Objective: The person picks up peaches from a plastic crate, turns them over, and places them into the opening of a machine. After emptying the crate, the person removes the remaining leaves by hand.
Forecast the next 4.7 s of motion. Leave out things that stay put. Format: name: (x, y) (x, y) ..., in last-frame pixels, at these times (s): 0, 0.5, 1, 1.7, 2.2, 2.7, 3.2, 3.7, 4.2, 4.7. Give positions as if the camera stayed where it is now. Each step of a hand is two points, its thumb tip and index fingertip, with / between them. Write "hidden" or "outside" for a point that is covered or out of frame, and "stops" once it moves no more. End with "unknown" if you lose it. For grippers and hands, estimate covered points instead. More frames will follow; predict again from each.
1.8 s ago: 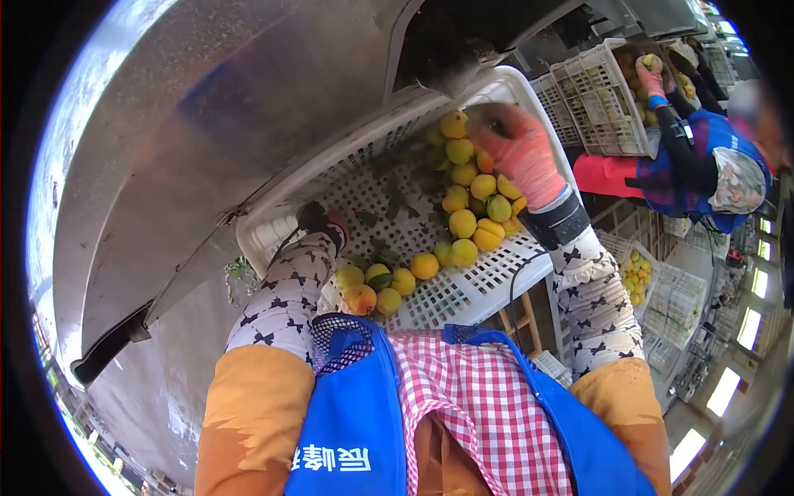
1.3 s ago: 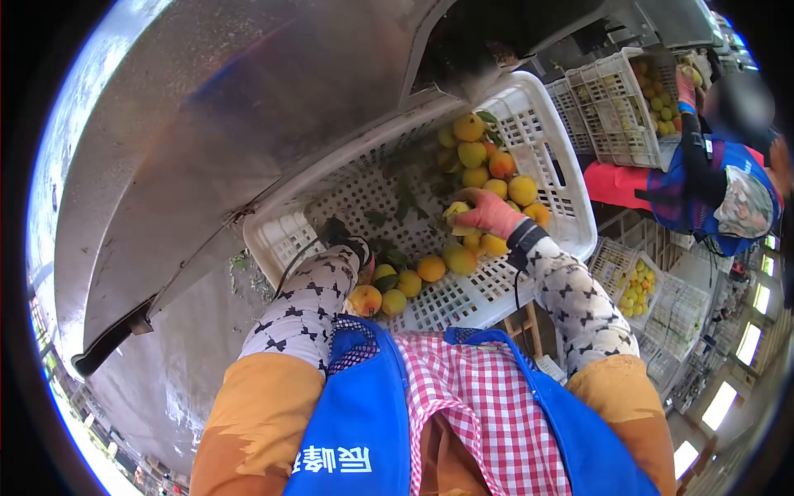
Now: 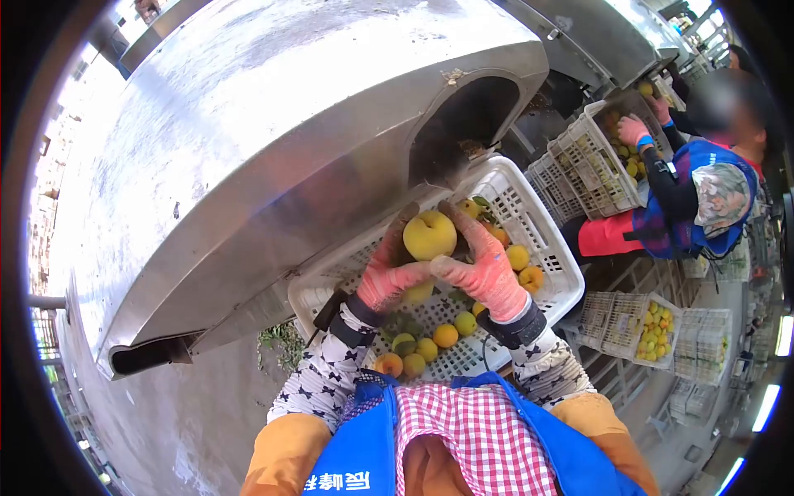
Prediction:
yellow-green peach: (418, 290) (410, 263) (450, 200) hidden hidden hidden hidden hidden hidden hidden
yellow peach: hidden hidden hidden (430, 247) (454, 245) hidden hidden hidden hidden hidden
orange peach: hidden hidden hidden hidden (429, 275) (409, 249) (460, 172) hidden hidden hidden
yellow-green peach: (465, 231) (465, 231) (465, 231) (465, 231) (465, 231) (465, 231) (465, 231) (465, 231) (463, 232) (447, 166)
golden peach: (426, 350) (426, 350) (426, 350) (426, 350) (426, 350) (426, 350) (426, 350) (425, 346) (429, 323) (411, 251)
left hand: (426, 260)/(421, 209) (385, 243)/(398, 237) (408, 231)/(417, 222) (391, 318)/(386, 301) (432, 246)/(446, 248) (382, 236)/(404, 228) (432, 263)/(432, 250) (436, 358)/(413, 334) (430, 313)/(438, 321) (376, 246)/(417, 235)
right hand: (437, 260)/(446, 208) (431, 144)/(441, 118) (438, 228)/(454, 179) (434, 246)/(437, 234) (463, 259)/(462, 217) (433, 155)/(437, 119) (441, 198)/(482, 143) (466, 198)/(477, 179) (460, 242)/(471, 218) (436, 186)/(463, 137)

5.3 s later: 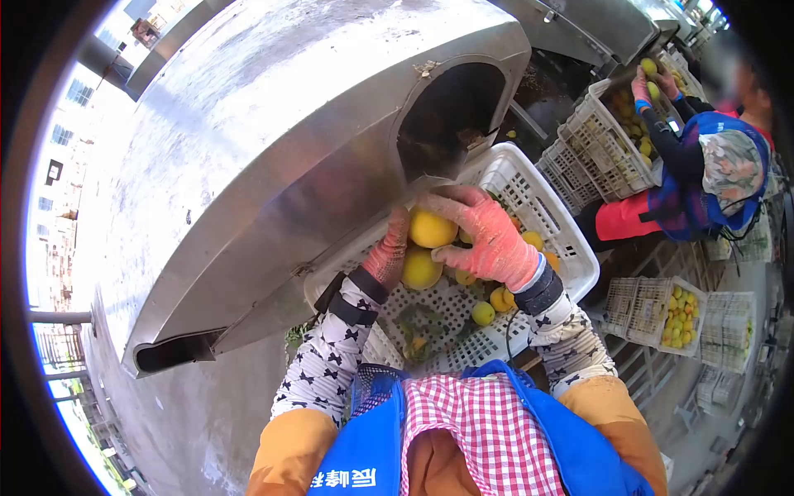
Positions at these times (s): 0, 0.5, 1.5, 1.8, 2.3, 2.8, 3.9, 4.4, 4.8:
golden peach: (432, 226) (459, 193) hidden hidden hidden hidden hidden hidden hidden
yellow-green peach with leaf: (421, 268) (433, 253) (417, 232) (440, 229) (447, 194) hidden hidden hidden hidden
golden peach: hidden hidden hidden hidden hidden (462, 196) (437, 149) hidden hidden
blushed yellow-green peach: hidden hidden hidden hidden hidden hidden (448, 265) (428, 228) (443, 164)
orange-yellow peach: hidden hidden hidden hidden hidden hidden (440, 293) (417, 273) (432, 232)
left hand: (392, 205)/(438, 203) (442, 213)/(448, 201) (397, 224)/(411, 209) (408, 218)/(425, 196) (427, 209)/(438, 184) (437, 267)/(439, 245) (450, 265)/(449, 254) (402, 221)/(430, 217) (434, 198)/(439, 185)
right hand: (440, 247)/(428, 196) (459, 224)/(466, 163) (431, 243)/(444, 183) (440, 251)/(454, 191) (434, 227)/(468, 163) (469, 141)/(484, 114) (432, 162)/(452, 119) (446, 252)/(443, 193) (434, 184)/(452, 139)

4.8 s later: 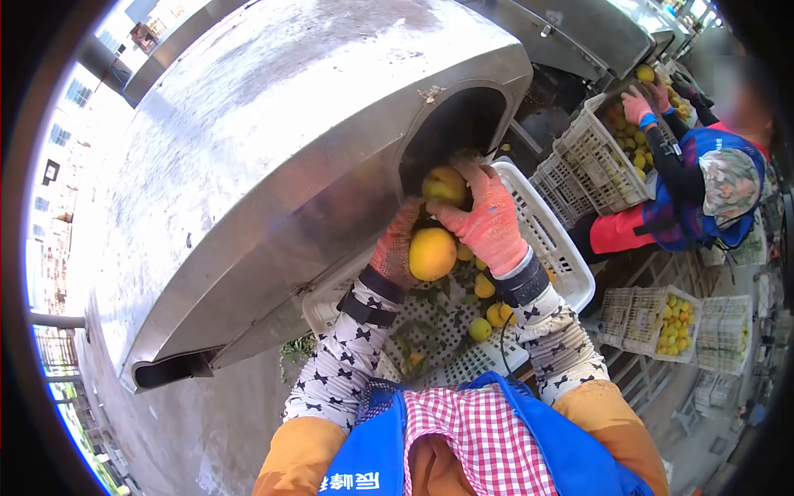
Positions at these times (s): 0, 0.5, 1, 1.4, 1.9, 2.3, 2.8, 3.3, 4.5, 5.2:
red and yellow peach: (499, 238) (499, 238) (499, 238) (499, 238) (491, 253) (506, 238) (478, 236) hidden hidden hidden
large yellow peach: hidden hidden hidden hidden hidden (460, 269) (431, 239) (417, 250) hidden hidden
yellow-green peach: hidden hidden hidden hidden hidden (453, 298) (447, 281) (418, 292) (439, 262) (422, 131)
left hand: (434, 221)/(438, 207) (414, 231)/(430, 206) (445, 261)/(440, 253) (478, 270)/(477, 244) (484, 277)/(480, 245) (455, 262)/(467, 269) (394, 236)/(438, 220) (403, 255)/(415, 237) (433, 263)/(442, 237) (389, 313)/(386, 292)
right hand: (434, 207)/(452, 162) (441, 272)/(447, 207) (419, 179)/(429, 136) (502, 230)/(506, 211) (490, 258)/(490, 244) (519, 223)/(501, 222) (469, 262)/(492, 205) (416, 173)/(415, 148) (441, 281)/(450, 225) (436, 166)/(454, 135)

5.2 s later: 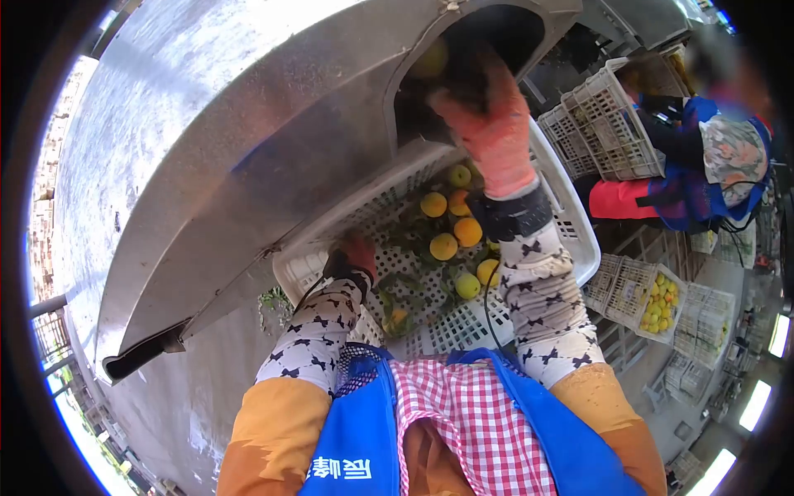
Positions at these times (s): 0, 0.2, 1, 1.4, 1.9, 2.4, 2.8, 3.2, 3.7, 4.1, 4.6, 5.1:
blushed yellow peach: hidden hidden (425, 226) (407, 214) (444, 214) (451, 209) (460, 151) (429, 80) hidden hidden hidden hidden
orange-yellow peach: (468, 231) (468, 231) (468, 231) (468, 231) (468, 231) (468, 231) (468, 231) (468, 231) (464, 230) (503, 206) (491, 208) (452, 105)
red and orange peach: hidden hidden hidden hidden hidden hidden hidden hidden (460, 203) (470, 203) (428, 195) (388, 224)
pale yellow peach: (443, 246) (443, 246) (443, 246) (443, 246) (443, 246) (443, 246) (443, 246) (443, 246) (441, 247) (440, 248) (436, 252) (400, 281)
left hand: (371, 265)/(368, 241) (368, 257)/(364, 233) (424, 201)/(433, 186) (379, 202)/(400, 186) (431, 233)/(453, 185) (422, 212)/(446, 160) (419, 144)/(455, 135) (448, 235)/(433, 215) (449, 242)/(437, 225) (473, 219)/(469, 189) (413, 206)/(451, 193) (382, 245)/(402, 215)
right hand: (443, 103)/(471, 67) (450, 199)/(459, 179) (457, 154)/(488, 97) (427, 148)/(462, 83) (458, 205)/(454, 176) (448, 245)/(469, 169) (444, 177)/(479, 104) (428, 103)/(444, 69) (454, 235)/(473, 229) (515, 198)/(495, 198) (515, 223)/(504, 161) (430, 125)/(463, 85)

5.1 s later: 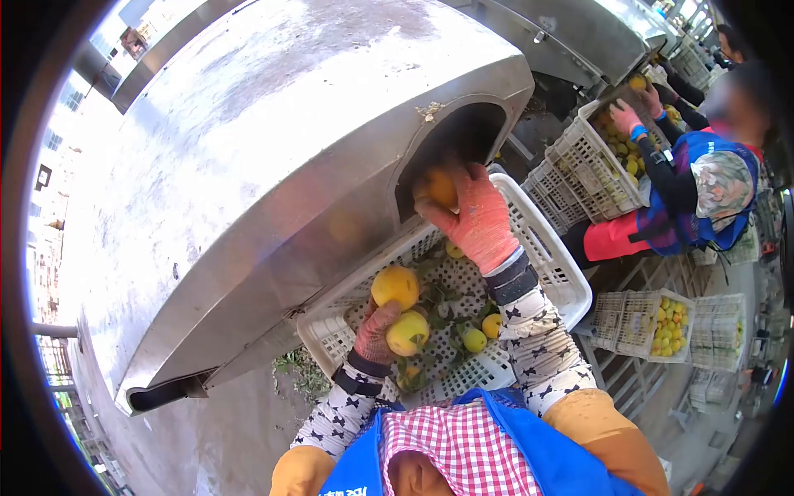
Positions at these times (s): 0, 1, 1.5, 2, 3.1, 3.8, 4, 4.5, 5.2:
red and orange peach: (395, 288) (444, 263) (441, 222) hidden hidden hidden hidden hidden hidden
pale yellow peach: (407, 332) (424, 324) (435, 295) (405, 273) hidden hidden hidden hidden hidden
golden peach: (493, 326) (493, 326) (493, 326) (493, 326) (493, 326) (479, 295) (490, 286) (472, 273) (430, 187)
green peach: (474, 340) (474, 340) (474, 340) (474, 340) (474, 340) (478, 342) (474, 340) (424, 275) (390, 279)
orange-yellow peach: hidden hidden hidden hidden hidden hidden (458, 362) (439, 320) (404, 321)
left hand: (390, 304)/(406, 279) (410, 277)/(437, 258) (424, 251)/(436, 220) (375, 259)/(394, 243) (420, 392)/(417, 376) (481, 348)/(476, 329) (468, 355)/(468, 332) (426, 296)/(447, 265) (399, 304)/(398, 273)
right hand: (421, 205)/(445, 169) (439, 294)/(451, 221) (438, 244)/(460, 188) (434, 248)/(460, 195) (465, 257)/(466, 245) (488, 309)/(470, 278) (498, 310)/(484, 263) (472, 307)/(482, 239) (416, 207)/(451, 163)

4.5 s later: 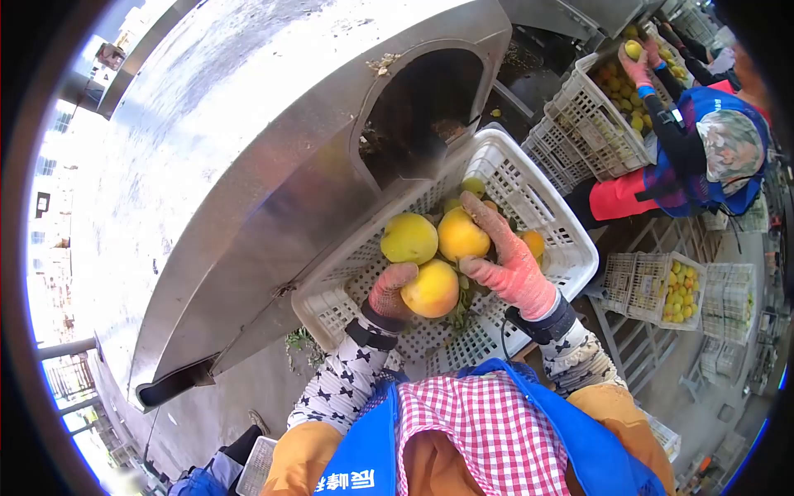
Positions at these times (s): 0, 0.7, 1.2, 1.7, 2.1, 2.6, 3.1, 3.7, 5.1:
golden peach: (463, 234) (411, 146) hidden hidden hidden hidden hidden hidden hidden
green peach: (408, 239) (371, 247) (391, 237) hidden hidden hidden hidden hidden hidden
orange-yellow peach: (429, 288) (396, 290) (403, 277) (396, 245) (398, 229) (417, 227) (390, 98) hidden hidden
left hand: (412, 263)/(436, 227) (388, 273)/(388, 240) (417, 258)/(391, 213) (359, 229)/(378, 214) (372, 228)/(389, 201) (394, 247)/(394, 178) (420, 255)/(426, 246) (446, 270)/(438, 274) (406, 339)/(399, 322)
right hand: (464, 272)/(471, 197) (399, 168)/(433, 119) (421, 210)/(439, 140) (390, 149)/(416, 106) (413, 258)/(425, 193) (420, 260)/(438, 191) (424, 126)/(434, 97) (505, 220)/(504, 211) (453, 191)/(466, 129)

